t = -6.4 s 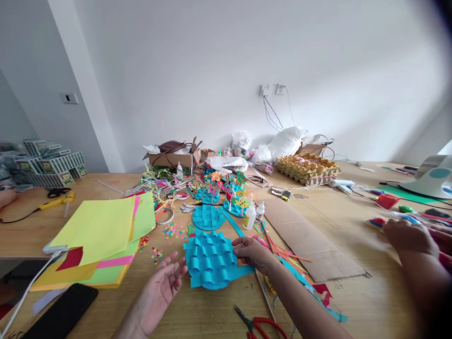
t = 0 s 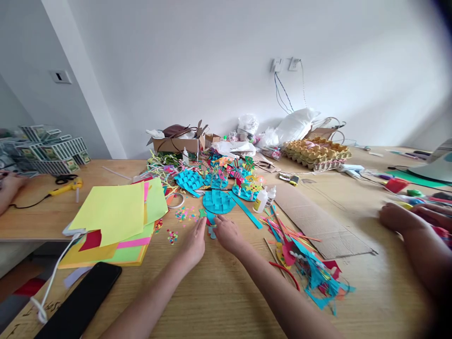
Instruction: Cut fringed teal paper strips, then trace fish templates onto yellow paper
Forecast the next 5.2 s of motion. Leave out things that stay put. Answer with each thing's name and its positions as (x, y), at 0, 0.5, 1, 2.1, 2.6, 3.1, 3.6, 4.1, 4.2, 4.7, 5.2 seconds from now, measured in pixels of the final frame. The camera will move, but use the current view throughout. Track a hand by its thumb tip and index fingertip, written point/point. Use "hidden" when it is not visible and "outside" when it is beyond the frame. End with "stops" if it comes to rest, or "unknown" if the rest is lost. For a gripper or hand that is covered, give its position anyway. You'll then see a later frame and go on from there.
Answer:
teal fish template: (210, 218) (211, 222) (214, 225) (216, 227) (213, 225) (213, 236) (213, 241) (215, 247) (210, 260) stops
red fish template: (212, 224) (205, 225) hidden (212, 232) (212, 232) (219, 233) (219, 236) (212, 237) (214, 240) (215, 249) (216, 249)
green fish template: (202, 214) (203, 218) (205, 217) hidden (213, 223) stops
left hand: (200, 238)/(208, 219) (201, 241)/(213, 228) (205, 236)/(213, 222) (203, 226)/(205, 217) (200, 230)/(205, 216) (206, 236)/(216, 229) (204, 239)/(215, 232) (205, 245)/(218, 232) (206, 245)/(219, 235) (208, 250)/(216, 253) (207, 249)/(213, 250)
right hand: (211, 230)/(212, 224) (214, 241)/(212, 233) (217, 242)/(215, 234) (221, 230)/(224, 227) (216, 229)/(219, 225) (216, 237)/(218, 232) (225, 244)/(219, 237) (222, 243)/(217, 243) (221, 246)/(218, 246) (232, 240)/(228, 235) (223, 238)/(223, 233)

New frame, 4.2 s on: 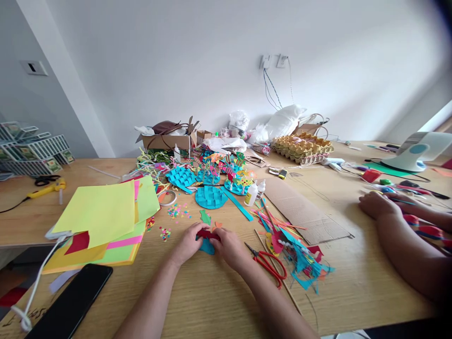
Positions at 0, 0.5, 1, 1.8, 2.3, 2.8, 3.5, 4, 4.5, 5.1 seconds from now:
orange fish template: (218, 225) (218, 231) (216, 230) (207, 221) (205, 219) (208, 219) (215, 223) (209, 222) (208, 226) (208, 231)
left hand: (199, 240)/(211, 229) (201, 244)/(209, 247) (200, 243)/(206, 244) (197, 239)/(201, 238) (198, 241)/(201, 239) (197, 241)/(201, 238) (197, 239)/(202, 237) (197, 232)/(201, 232) (201, 232)/(205, 233) (202, 231)/(205, 231)
right hand: (213, 239)/(211, 240) (225, 233)/(220, 229) (215, 231)/(215, 227) (205, 225)/(204, 222) (203, 220)/(201, 216) (206, 220)/(204, 216) (206, 222)/(204, 217) (209, 223)/(209, 219) (206, 229)/(208, 226) (208, 227)/(207, 216)

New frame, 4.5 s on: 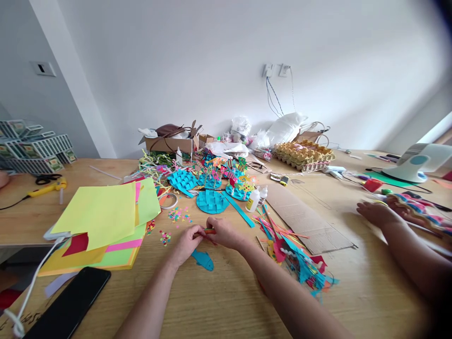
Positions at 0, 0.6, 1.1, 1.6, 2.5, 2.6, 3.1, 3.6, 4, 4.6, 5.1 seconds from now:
teal fish template: (203, 260) (203, 260) (203, 260) (203, 260) (203, 260) (203, 260) (196, 258) (196, 259) (209, 241) (209, 236) (208, 232)
red fish template: (202, 234) (211, 238) (208, 235) (203, 237) (204, 238) (203, 235) (201, 231) stops
green fish template: (211, 224) (211, 226) (211, 228) (212, 235) (211, 232) (211, 231) (207, 224) (204, 220) (207, 222) (210, 223) (212, 222)
orange fish template: (210, 231) (209, 236) (212, 240) (210, 244) hidden hidden hidden (195, 224) hidden hidden hidden
right hand: (207, 234)/(209, 231) (210, 232)/(209, 221) (213, 224)/(212, 226) (211, 231)/(211, 229) (213, 243)/(210, 240) (215, 246)/(213, 243) (204, 265)/(202, 257) (207, 264)/(200, 261) (210, 246)/(210, 246) (207, 235)/(210, 233) (206, 229)/(207, 232)

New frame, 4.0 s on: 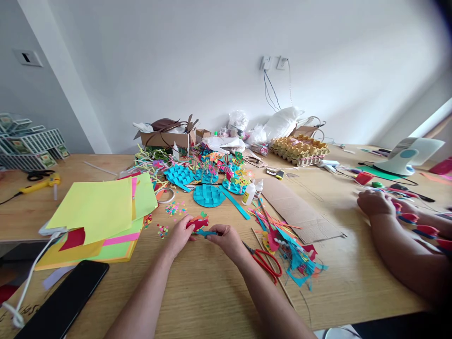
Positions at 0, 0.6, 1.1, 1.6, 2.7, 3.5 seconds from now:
red fish template: (198, 224) (197, 226) (196, 224) (203, 231) (198, 221) (206, 217)
left hand: (197, 225)/(198, 223) (198, 227)/(201, 225) (197, 228)/(203, 226) (197, 230)/(204, 227) (200, 227)/(201, 226) (206, 226)/(206, 221)
right hand: (207, 238)/(207, 238) (204, 227)/(206, 226) (203, 222)/(204, 225) (207, 232)/(204, 223) (203, 229)/(205, 232) (209, 224)/(208, 226)

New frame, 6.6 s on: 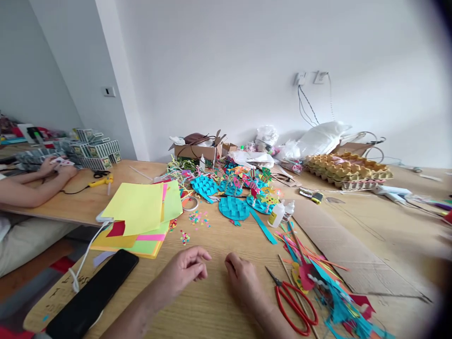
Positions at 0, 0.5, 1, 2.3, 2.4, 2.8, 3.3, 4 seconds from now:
yellow paper sheets: (136, 205) (136, 205) hidden (116, 176) (115, 182) hidden (241, 312) (268, 285)
left hand: (203, 264)/(207, 259) (152, 230)/(154, 223) unknown
right hand: (228, 264)/(224, 269) (225, 266)/(221, 273) (225, 267)/(221, 274) (225, 265)/(221, 271) (225, 265)/(221, 270) (268, 280)/(226, 262) (312, 302)/(276, 302) (285, 292)/(269, 283)

